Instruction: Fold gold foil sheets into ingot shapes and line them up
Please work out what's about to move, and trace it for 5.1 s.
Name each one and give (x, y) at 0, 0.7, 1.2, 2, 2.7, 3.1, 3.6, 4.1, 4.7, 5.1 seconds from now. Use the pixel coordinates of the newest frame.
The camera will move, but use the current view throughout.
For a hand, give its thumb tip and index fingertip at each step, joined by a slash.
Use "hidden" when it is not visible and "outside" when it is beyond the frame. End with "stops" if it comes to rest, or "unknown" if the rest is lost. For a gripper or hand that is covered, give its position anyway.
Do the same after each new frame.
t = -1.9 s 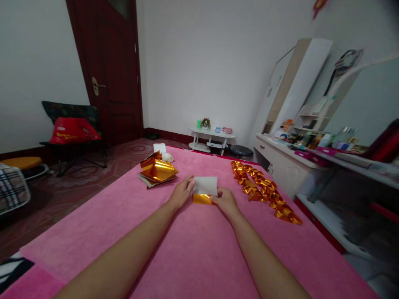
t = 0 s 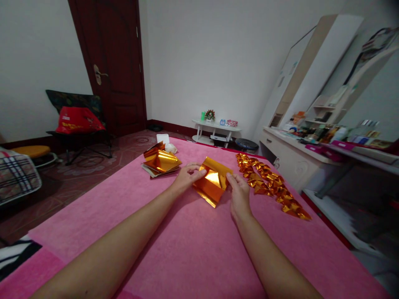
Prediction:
gold foil sheet with white back: (213, 182) (214, 193) (211, 193) (210, 194) (210, 194) (209, 194) (210, 198) (212, 189) (213, 196) (215, 195)
left hand: (206, 171)/(204, 174) (209, 183)/(210, 182) (208, 191)/(210, 183) (207, 187)/(207, 185) (202, 185)/(204, 184) (201, 187)/(205, 189) (205, 193)/(206, 190) (207, 187)/(207, 173) (211, 189)/(208, 172) (212, 192)/(212, 188)
right hand: (228, 174)/(226, 179) (218, 185)/(219, 180) (216, 192)/(215, 182) (220, 191)/(216, 188) (218, 190)/(217, 187) (222, 193)/(217, 191) (218, 194)/(215, 190) (225, 183)/(223, 184) (220, 186)/(219, 181) (223, 186)/(226, 184)

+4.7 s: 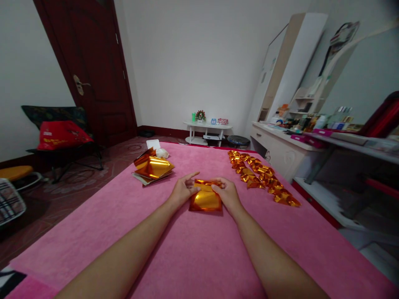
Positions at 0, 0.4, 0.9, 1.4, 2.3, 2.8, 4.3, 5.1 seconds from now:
gold foil sheet with white back: (206, 196) (208, 194) (204, 195) (204, 196) (202, 198) (204, 198) (205, 182) (204, 184)
left hand: (203, 189)/(200, 173) (205, 193)/(205, 188) (202, 187)/(201, 182) (196, 192)/(198, 183) (195, 193)/(198, 195) (193, 193)/(199, 195) (192, 178)/(194, 182) (194, 176)/(194, 173)
right hand: (212, 185)/(211, 180) (214, 185)/(218, 182) (214, 186)/(214, 177) (214, 192)/(212, 189) (216, 194)/(211, 196) (219, 195)/(211, 197) (222, 182)/(218, 183) (217, 179)/(215, 175)

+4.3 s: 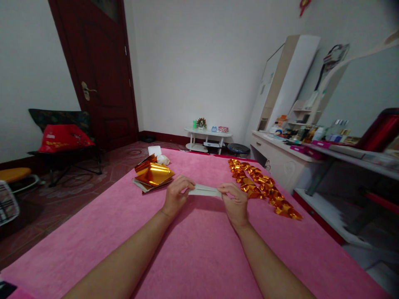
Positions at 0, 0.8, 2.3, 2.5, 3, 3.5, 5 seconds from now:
gold foil sheet with white back: (205, 191) (205, 194) (207, 198) (206, 199) (206, 200) (206, 199) (208, 196)
left hand: (192, 187)/(194, 191) (195, 185)/(195, 182) (199, 191)/(199, 192) (201, 191)/(201, 191) (205, 192)/(208, 192) (203, 190)/(205, 190) (200, 185)/(201, 186)
right hand: (223, 192)/(218, 192) (218, 188)/(216, 184) (216, 191)/(217, 184) (215, 191)/(217, 187) (212, 192)/(212, 187) (215, 190)/(214, 192) (219, 187)/(217, 188)

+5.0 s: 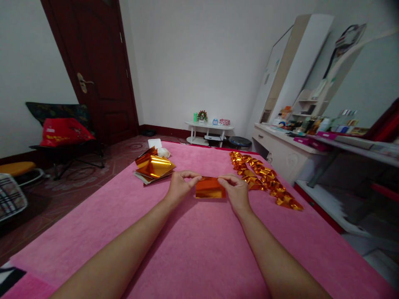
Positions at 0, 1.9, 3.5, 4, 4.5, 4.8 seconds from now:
gold foil sheet with white back: (209, 188) (214, 206) (208, 206) (207, 203) stops
left hand: (201, 177)/(202, 177) (198, 198)/(204, 200) (206, 191)/(203, 194) (202, 192)/(200, 193) (199, 192)/(195, 194) (199, 192)/(194, 194)
right hand: (220, 179)/(218, 179) (218, 197)/(219, 198) (206, 193)/(207, 196) (210, 192)/(210, 192) stops

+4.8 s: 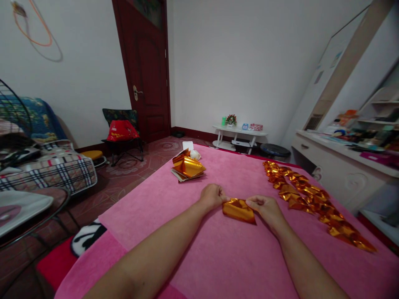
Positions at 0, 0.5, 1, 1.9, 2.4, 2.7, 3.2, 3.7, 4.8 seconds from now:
gold foil sheet with white back: (239, 210) (241, 211) (240, 208) (240, 208) (240, 208) (241, 209) (238, 211) (251, 188) (235, 184)
left hand: (230, 199)/(224, 199) (231, 199)/(224, 199) (201, 175)/(201, 172) unknown
right hand: (246, 202)/(246, 203) (247, 200)/(248, 203) (249, 199)/(248, 202) (249, 200)/(248, 202) (249, 200)/(248, 202) (250, 199)/(250, 202) (248, 198)/(247, 200) (254, 199)/(252, 197) (247, 193)/(246, 192)

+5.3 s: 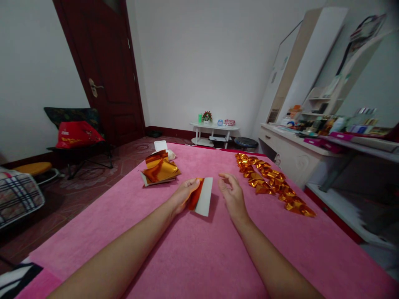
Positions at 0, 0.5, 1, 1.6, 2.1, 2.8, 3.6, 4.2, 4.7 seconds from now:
gold foil sheet with white back: (201, 196) (207, 197) (208, 194) (214, 197) (212, 196) (215, 232) (210, 233) (210, 230) (210, 228)
left hand: (203, 180)/(206, 185) (206, 190)/(209, 183) (205, 190)/(206, 181) (205, 195)/(214, 191) (197, 203)/(213, 191) (204, 239)/(217, 237) (201, 251)/(211, 245) (202, 230)/(198, 235) (199, 233)/(197, 212)
right hand: (220, 180)/(218, 177) (219, 183)/(221, 179) (219, 185)/(219, 187) (223, 193)/(224, 189) (222, 193)/(226, 192) (230, 227)/(221, 225) (225, 238)/(224, 246) (226, 237)/(230, 244) (227, 238)/(228, 227)

